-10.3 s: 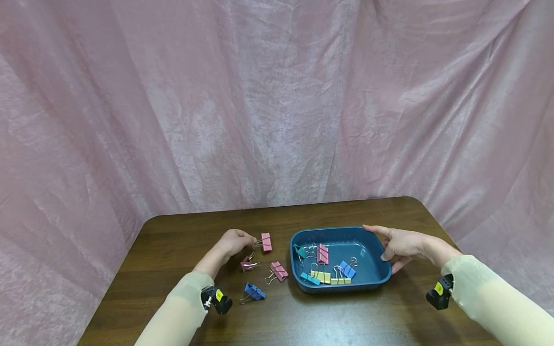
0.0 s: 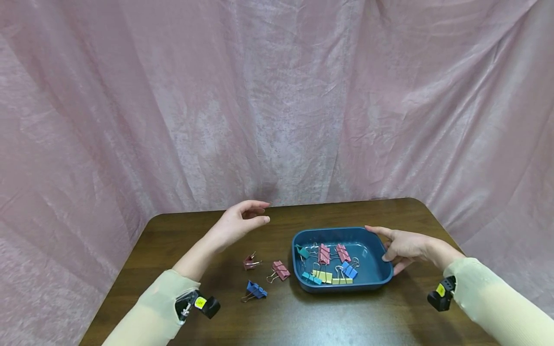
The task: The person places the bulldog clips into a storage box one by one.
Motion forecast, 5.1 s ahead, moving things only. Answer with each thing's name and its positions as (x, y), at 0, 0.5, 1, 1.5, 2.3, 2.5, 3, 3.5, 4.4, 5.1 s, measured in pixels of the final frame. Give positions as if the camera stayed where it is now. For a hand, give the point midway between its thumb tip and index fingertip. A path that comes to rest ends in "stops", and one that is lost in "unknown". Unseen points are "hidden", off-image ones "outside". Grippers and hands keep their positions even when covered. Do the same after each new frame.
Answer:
left hand: (267, 212) (251, 218) (237, 224) (234, 233) (233, 247) (234, 248) (240, 259) stops

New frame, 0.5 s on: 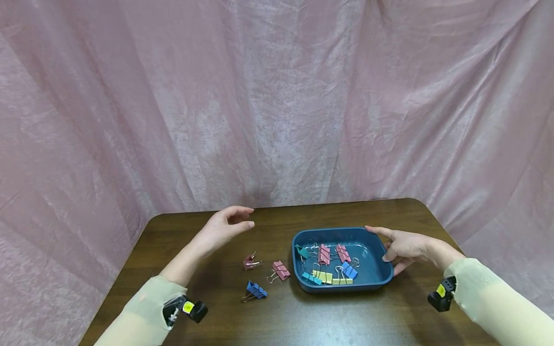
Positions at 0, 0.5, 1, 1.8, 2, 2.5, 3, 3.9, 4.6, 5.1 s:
left hand: (251, 218) (238, 224) (234, 233) (233, 246) (234, 248) (240, 259) stops

